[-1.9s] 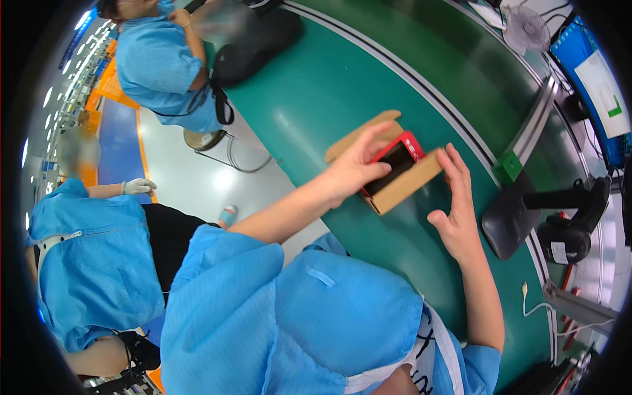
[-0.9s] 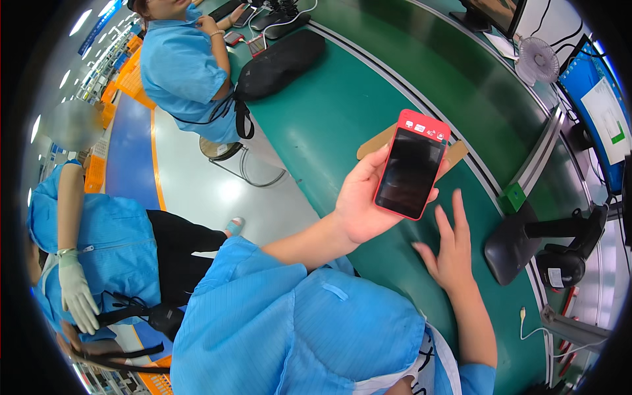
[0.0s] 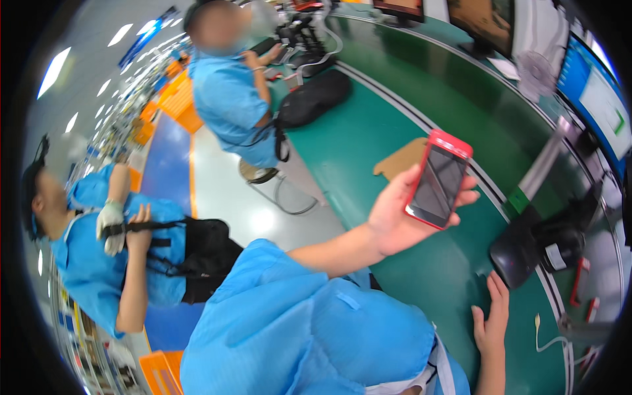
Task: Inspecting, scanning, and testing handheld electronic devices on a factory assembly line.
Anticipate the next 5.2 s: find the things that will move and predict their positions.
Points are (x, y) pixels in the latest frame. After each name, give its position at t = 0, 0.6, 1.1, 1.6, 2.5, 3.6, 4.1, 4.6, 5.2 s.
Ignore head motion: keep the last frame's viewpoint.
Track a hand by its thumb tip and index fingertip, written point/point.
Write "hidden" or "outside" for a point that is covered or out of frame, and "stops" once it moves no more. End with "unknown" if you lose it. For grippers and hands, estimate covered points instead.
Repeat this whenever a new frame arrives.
red handheld touchscreen terminal: (438, 180) (448, 180) (457, 181) (472, 192) (500, 214) (502, 227) (497, 232) (493, 226) (494, 252)
white USB cable: (568, 348) (568, 348) (572, 361) (554, 319) (562, 300) (569, 315) (565, 317) (567, 315) (554, 310)
left hand: (416, 161)/(458, 161) (427, 161)/(464, 159) (441, 165)/(473, 163) (458, 179)/(484, 180) (488, 195)/(515, 201) (486, 219)/(518, 217) (480, 221)/(513, 224) (477, 213)/(510, 213) (494, 217)/(512, 232)
right hand: (474, 308)/(491, 279) (532, 318)/(549, 309) (536, 319)/(542, 321) (466, 305)/(478, 294) (485, 270)/(467, 289) (488, 276)/(466, 288) (482, 279)/(460, 289) (482, 274)/(460, 284) (498, 286)/(482, 269)

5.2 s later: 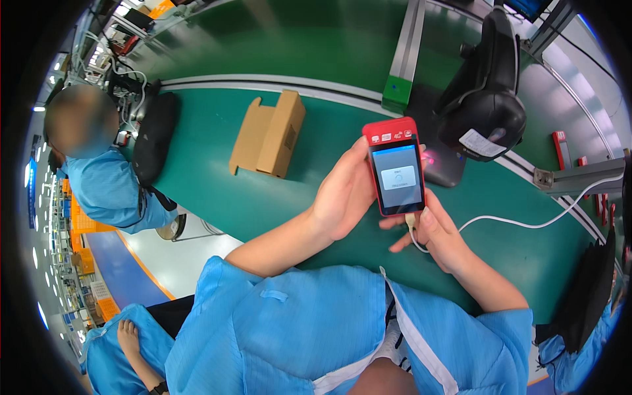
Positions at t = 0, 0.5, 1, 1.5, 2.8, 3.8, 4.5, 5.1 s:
white USB cable: (519, 224) (508, 230) (510, 226) (511, 226) (508, 227) (517, 228) (514, 227) (510, 227)
left hand: (362, 134)/(405, 130) (388, 184)/(400, 145) (389, 183)/(401, 144) (389, 189)/(403, 143) (391, 188)/(401, 145) (401, 193)/(401, 147) (385, 167)/(400, 146) (385, 177)/(400, 146)
right hand: (425, 204)/(398, 188) (432, 196)/(396, 180) (407, 211)/(391, 180) (416, 202)/(392, 178) (434, 200)/(394, 180) (410, 219)/(391, 182) (430, 201)/(391, 179) (430, 199)/(391, 178)

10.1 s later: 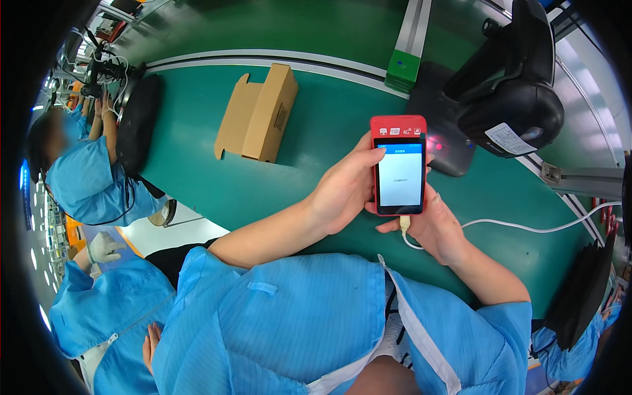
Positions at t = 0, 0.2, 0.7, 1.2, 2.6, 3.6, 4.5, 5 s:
red handheld touchscreen terminal: (399, 166) (399, 166) (397, 168) (398, 168) (396, 167) (408, 185) (395, 164) (396, 165)
white USB cable: (519, 227) (518, 228) (518, 228) hidden (518, 226) (527, 240) stops
left hand: (381, 145)/(408, 131) (378, 141)/(407, 133) (384, 145)/(403, 133) (380, 140)/(408, 134) (400, 165)/(405, 133) (364, 152)/(430, 178) (342, 131)/(422, 159) (342, 132)/(422, 157)

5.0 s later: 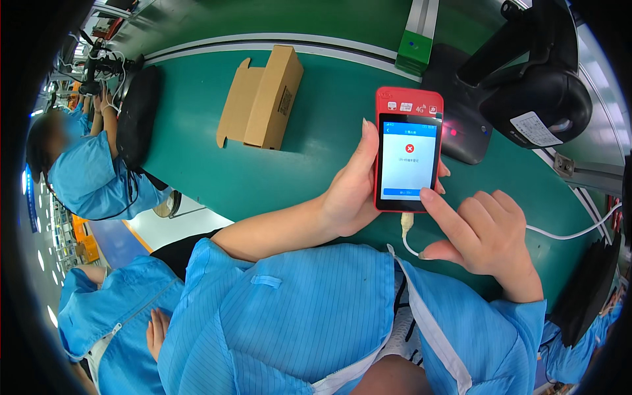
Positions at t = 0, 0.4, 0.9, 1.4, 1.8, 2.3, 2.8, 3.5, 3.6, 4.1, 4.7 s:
red handheld touchscreen terminal: (409, 150) (409, 151) (411, 154) (412, 157) (410, 156) (414, 159) (417, 161) (424, 167) (426, 165) (421, 155) (418, 158)
left hand: (352, 114)/(436, 142) (354, 115)/(436, 144) (357, 117)/(439, 151) (359, 119)/(440, 154) (355, 118)/(440, 154) (363, 123)/(441, 155) (371, 126)/(443, 148) (379, 131)/(446, 153) (383, 131)/(447, 153) (370, 119)/(446, 145) (368, 121)/(443, 147)
right hand: (424, 248)/(427, 191) (419, 257)/(421, 208) (421, 251)/(420, 204) (418, 247)/(413, 202) (418, 251)/(418, 204) (419, 245)/(418, 196) (416, 253)/(410, 210) (422, 237)/(430, 178) (424, 234)/(434, 175) (418, 249)/(412, 214) (414, 247)/(406, 207)

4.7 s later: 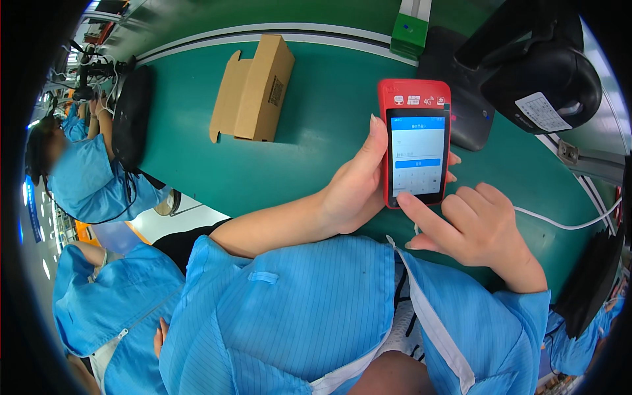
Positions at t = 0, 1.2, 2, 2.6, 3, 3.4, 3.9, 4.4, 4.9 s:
red handheld touchscreen terminal: (416, 144) (404, 140) (412, 152) (404, 142) (404, 142) (406, 140) (408, 145) (441, 117) (436, 124)
white USB cable: (543, 218) (543, 218) (543, 218) (543, 218) (543, 218) (543, 218) (554, 214) (575, 153) (570, 147)
left hand: (361, 106)/(442, 133) (348, 105)/(433, 126) (359, 117)/(433, 137) (345, 106)/(434, 133) (342, 109)/(435, 135) (344, 104)/(437, 133) (350, 120)/(417, 109) (284, 70)/(328, 41) (320, 86)/(361, 72)
right hand: (414, 238)/(404, 197) (415, 217)/(421, 157) (423, 218)/(435, 141) (421, 231)/(450, 168) (423, 237)/(465, 198) (424, 227)/(458, 178) (415, 216)/(404, 186) (484, 153)/(472, 109) (476, 155)/(468, 122)

